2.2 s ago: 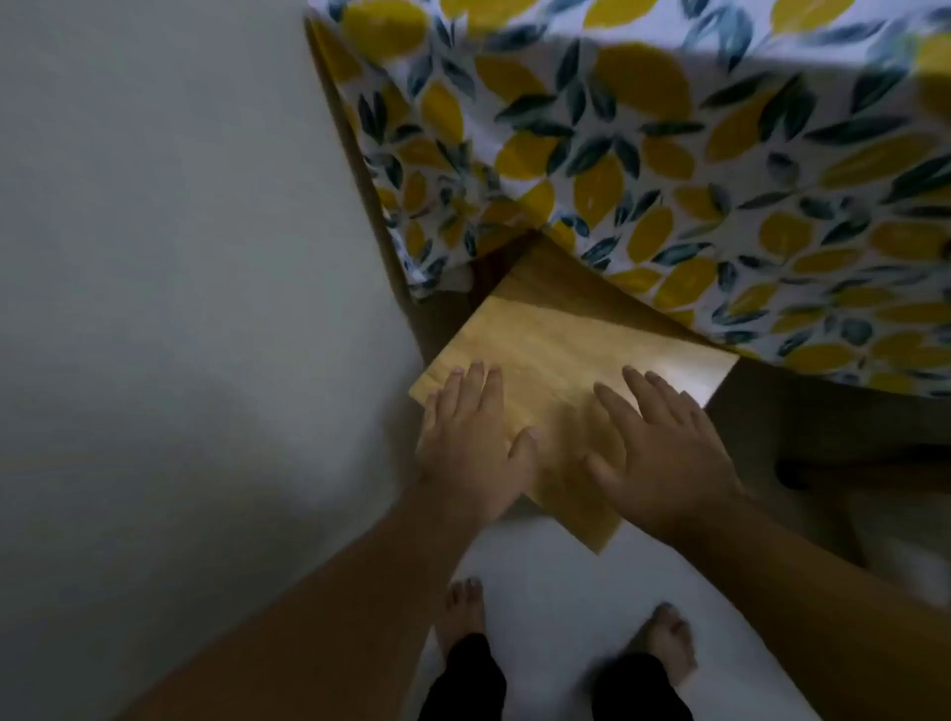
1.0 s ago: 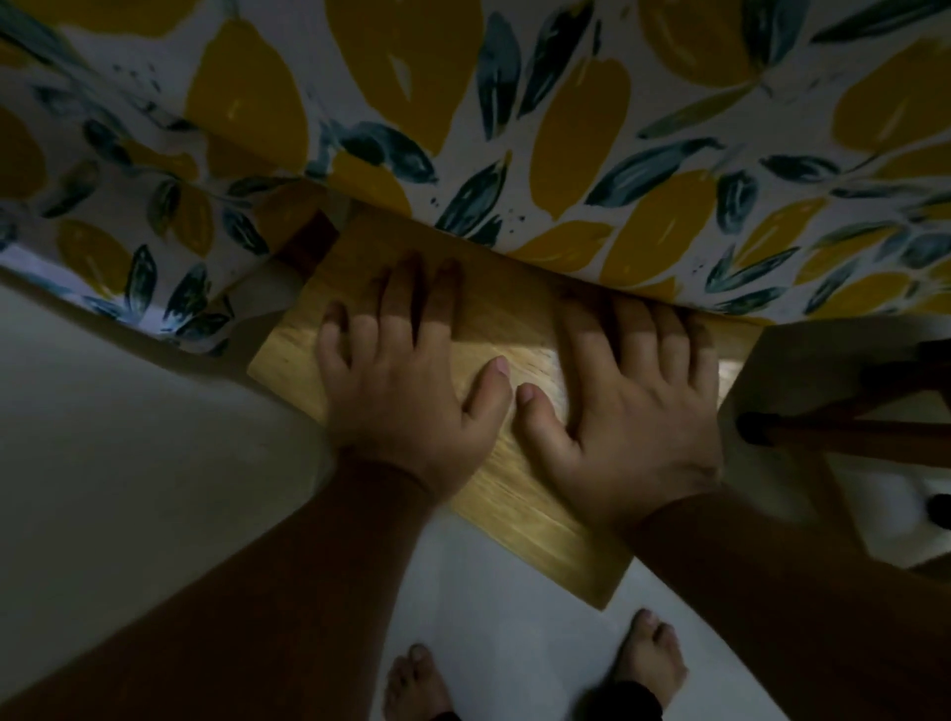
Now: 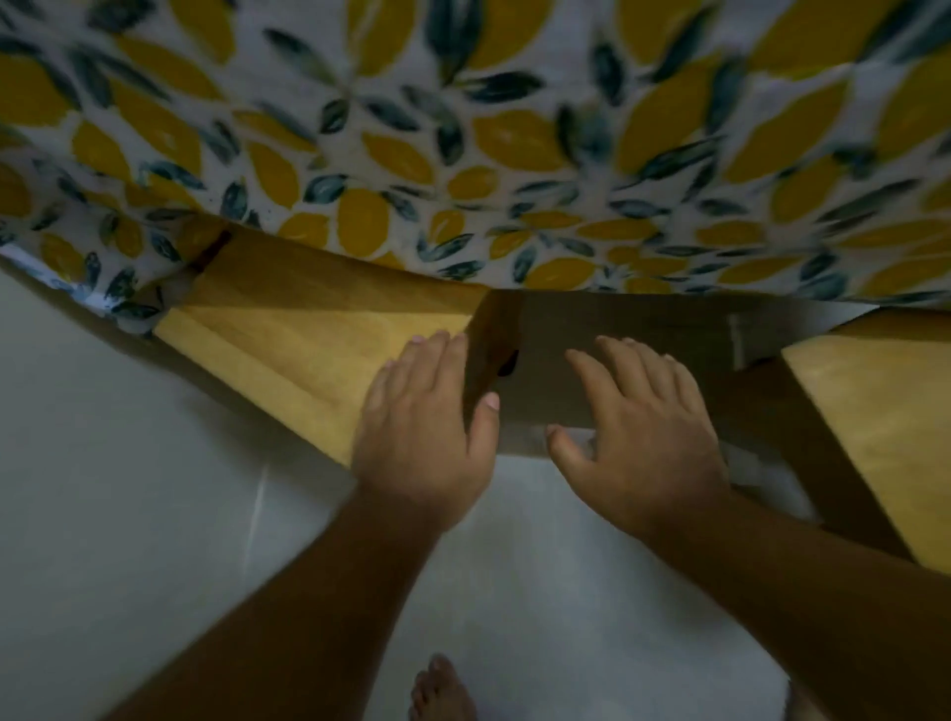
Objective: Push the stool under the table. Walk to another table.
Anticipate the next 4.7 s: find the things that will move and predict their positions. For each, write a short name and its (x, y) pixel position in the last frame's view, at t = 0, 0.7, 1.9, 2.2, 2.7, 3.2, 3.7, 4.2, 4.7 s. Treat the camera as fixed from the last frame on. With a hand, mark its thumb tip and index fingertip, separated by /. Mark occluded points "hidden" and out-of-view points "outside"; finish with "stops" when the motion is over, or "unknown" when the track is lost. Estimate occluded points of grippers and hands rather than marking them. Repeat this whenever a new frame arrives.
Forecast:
light wooden square stool: (877, 431) outside outside outside outside hidden hidden hidden hidden
left hand: (491, 391)/(459, 325) outside (927, 325)/(846, 281) (937, 330)/(858, 286) outside unknown
right hand: (548, 423)/(576, 347) outside outside outside unknown

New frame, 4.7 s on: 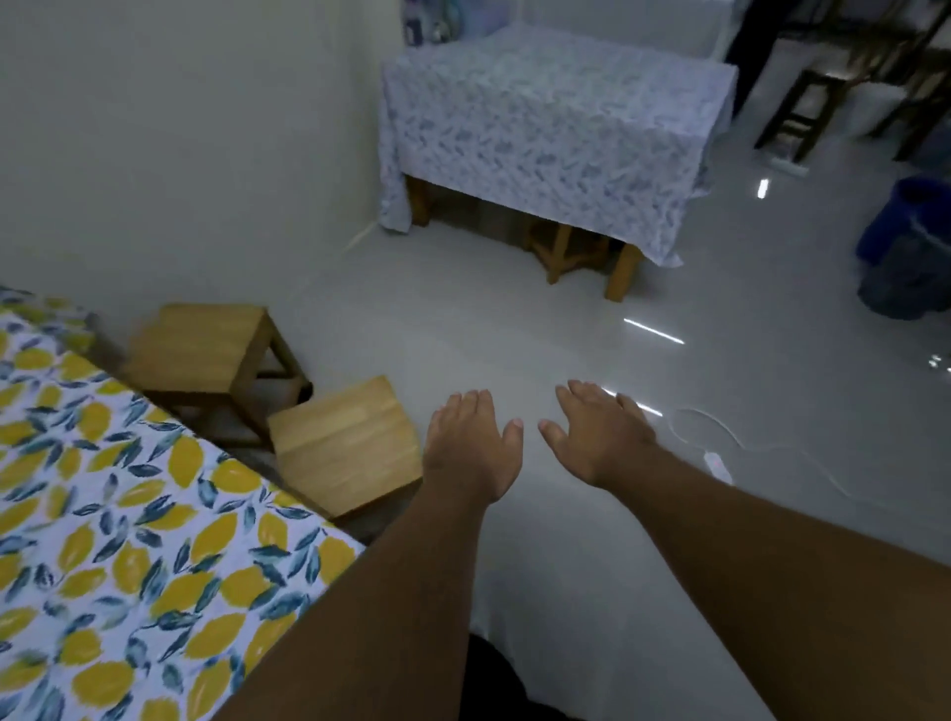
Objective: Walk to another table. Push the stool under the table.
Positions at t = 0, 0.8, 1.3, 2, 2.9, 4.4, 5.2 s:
light wooden square stool: (345, 446) (345, 446) (345, 446) (345, 446) (309, 498) stops
light wooden square stool: (201, 354) (201, 354) (201, 354) (201, 354) (201, 354) (193, 338) (148, 373)
left hand: (513, 417)/(481, 389) (297, 311)/(259, 342) (377, 338)/(359, 380) (349, 399)/(347, 433) (312, 497)/(306, 537) (208, 331)/(198, 356) (144, 382)/(137, 405)
right hand: (542, 413)/(560, 376) (297, 299)/(267, 299) (350, 326)/(316, 338) (347, 394)/(319, 415) (305, 483)/(270, 499) (209, 328)/(184, 345) (142, 375)/(110, 394)

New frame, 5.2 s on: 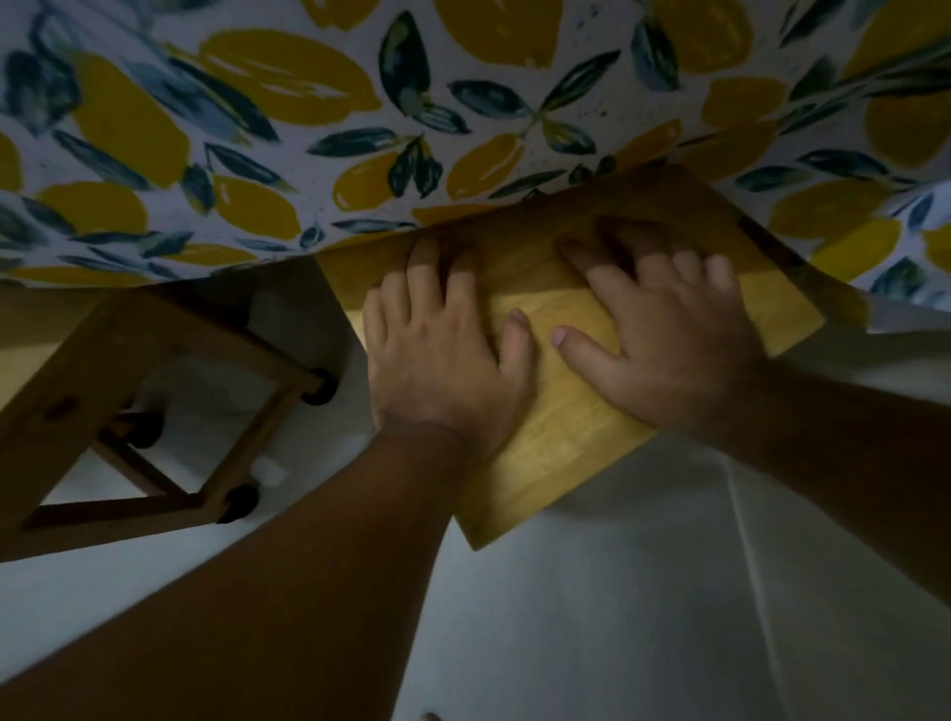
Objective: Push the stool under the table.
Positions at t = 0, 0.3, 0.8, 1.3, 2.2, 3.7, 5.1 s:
light wooden square stool: (97, 401) (97, 401) (97, 401) (97, 401) (97, 401) (69, 391) outside
light wooden square stool: (557, 342) (574, 344) (588, 299) (605, 281) (707, 285) stops
left hand: (514, 312)/(460, 262) (543, 352)/(438, 296) (534, 297)/(467, 231) (545, 294)/(475, 231) (11, 455)/outside outside outside
right hand: (558, 326)/(573, 239) (578, 317)/(588, 208) (585, 298)/(641, 205) (592, 293)/(643, 205) (66, 460)/(135, 341) outside outside

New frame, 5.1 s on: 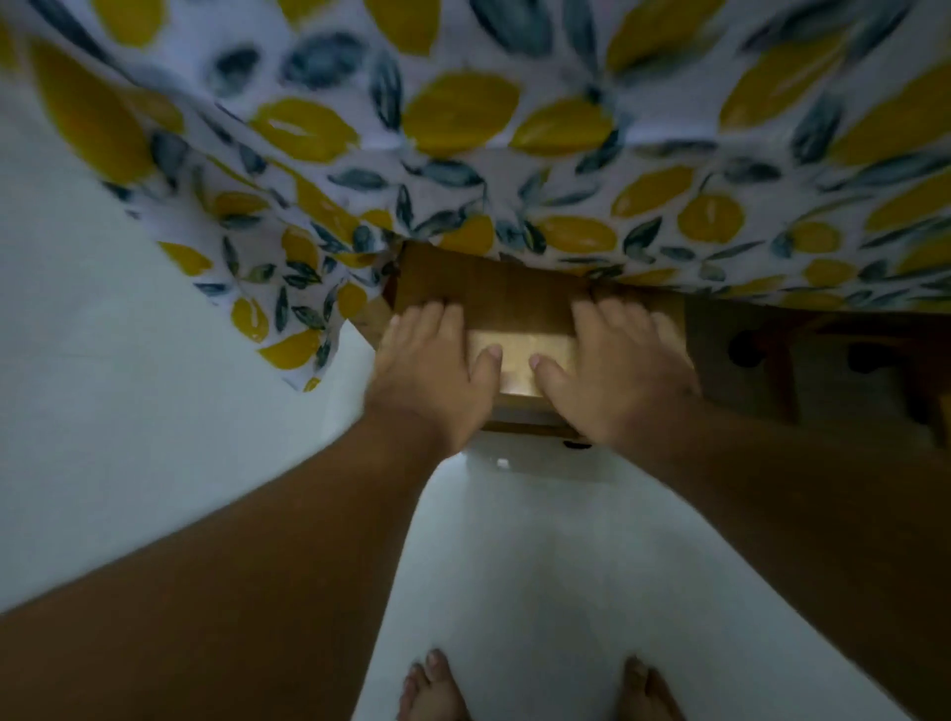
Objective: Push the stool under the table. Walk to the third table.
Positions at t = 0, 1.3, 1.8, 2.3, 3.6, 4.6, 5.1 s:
light wooden square stool: hidden hidden hidden outside outside (530, 101) (501, 147)

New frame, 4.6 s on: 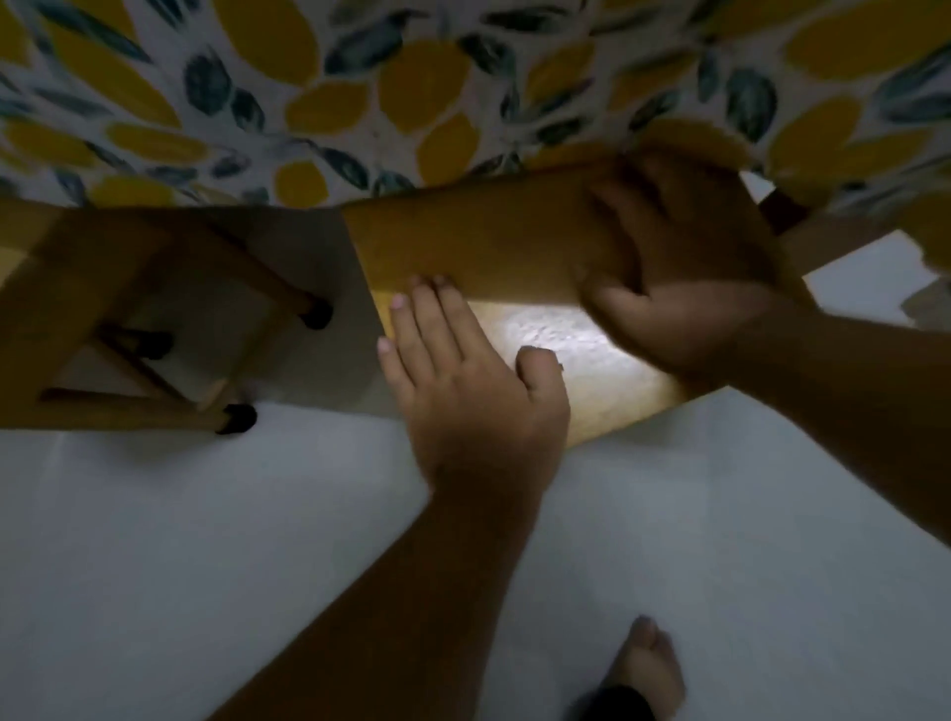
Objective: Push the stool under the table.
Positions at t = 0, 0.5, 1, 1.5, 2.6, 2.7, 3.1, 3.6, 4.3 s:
light wooden square stool: (74, 320) (74, 320) (74, 320) (74, 320) (74, 320) (76, 299) (83, 282) (75, 249) (94, 245)
light wooden square stool: (565, 290) (591, 307) (581, 332) (590, 329) stops
left hand: (524, 349)/(434, 284) (558, 284)/(493, 262) (570, 292)/(493, 235) (474, 278)/(425, 207) outside outside outside outside outside
right hand: (584, 274)/(601, 185) (626, 260)/(706, 176) (630, 275)/(694, 190) (537, 324)/(587, 259) outside outside outside outside outside

